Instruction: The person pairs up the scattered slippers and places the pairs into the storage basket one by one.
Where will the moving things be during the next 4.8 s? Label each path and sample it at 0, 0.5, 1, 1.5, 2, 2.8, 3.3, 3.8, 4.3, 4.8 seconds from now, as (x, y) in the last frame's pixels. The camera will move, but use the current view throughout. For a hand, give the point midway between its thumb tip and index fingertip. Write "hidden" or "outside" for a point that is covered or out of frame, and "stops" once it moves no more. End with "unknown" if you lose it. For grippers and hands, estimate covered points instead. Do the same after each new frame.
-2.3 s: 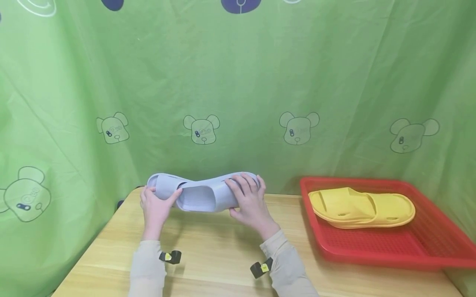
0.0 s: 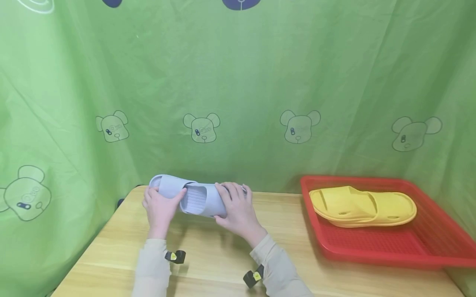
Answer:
left hand: (185, 188) (178, 188) (177, 187) (177, 188) (179, 186) (176, 182) (176, 182) (176, 184) (179, 184) (181, 184)

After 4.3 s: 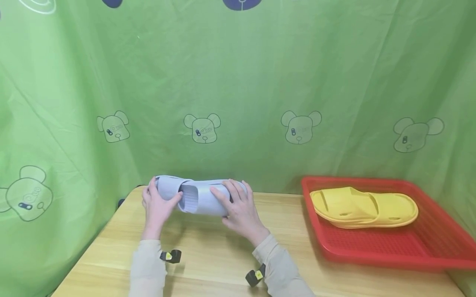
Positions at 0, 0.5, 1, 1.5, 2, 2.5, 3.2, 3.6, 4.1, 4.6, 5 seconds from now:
light blue slipper: (173, 187) (174, 188) (176, 189) (180, 191) (178, 196) (179, 197) (180, 198) (181, 198) stops
light blue slipper: (205, 199) (205, 199) (207, 198) (214, 196) (214, 199) (214, 199) (213, 200) (215, 200) (218, 200) stops
left hand: (180, 184) (182, 184) (182, 184) (188, 191) (186, 196) (187, 196) (190, 197) stops
right hand: (230, 201) (229, 202) (232, 201) (238, 197) (238, 199) (238, 199) (237, 199) (239, 199) stops

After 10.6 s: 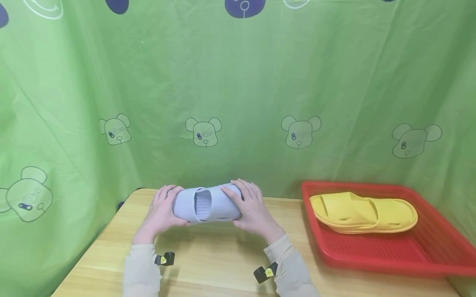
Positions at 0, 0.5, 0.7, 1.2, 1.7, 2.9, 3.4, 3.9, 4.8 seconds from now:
light blue slipper: (187, 205) (189, 203) (190, 203) (192, 204) (196, 202) (209, 194) (214, 193) (227, 192) (247, 195)
light blue slipper: (217, 205) (220, 202) (221, 202) (223, 204) (227, 202) (242, 195) (248, 193) (261, 193) (284, 197)
left hand: (200, 206) (201, 204) (201, 204) (203, 204) (206, 202) (203, 189) (202, 189) (209, 190) (221, 194)
right hand: (240, 203) (238, 201) (238, 200) (237, 202) (240, 200) (255, 193) (261, 191) (275, 190) (297, 194)

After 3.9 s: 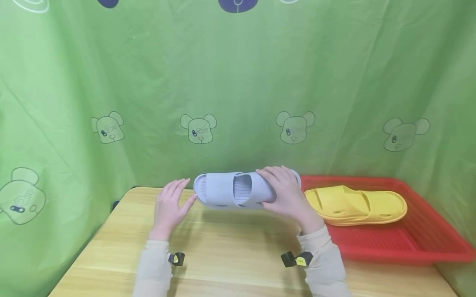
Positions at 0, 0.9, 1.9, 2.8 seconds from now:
light blue slipper: (223, 189) (243, 192) (265, 193) (290, 194)
light blue slipper: (257, 189) (280, 192) (305, 194) (334, 196)
left hand: (205, 187) (217, 191) (241, 200) (260, 210)
right hand: (270, 186) (293, 189) (318, 192) (346, 194)

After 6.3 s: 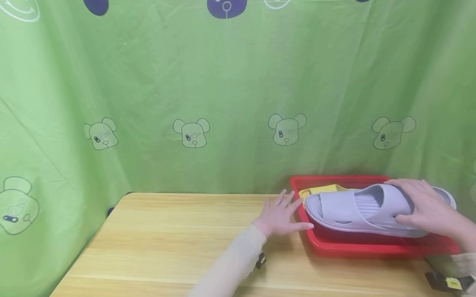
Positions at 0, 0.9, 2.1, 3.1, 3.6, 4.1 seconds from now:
light blue slipper: (343, 206) (341, 216) (343, 223) stops
light blue slipper: (389, 208) (384, 212) (388, 218) (387, 219) (386, 220) (388, 223)
right hand: (400, 199) (395, 205) (397, 213) (389, 210) (384, 207) (385, 210)

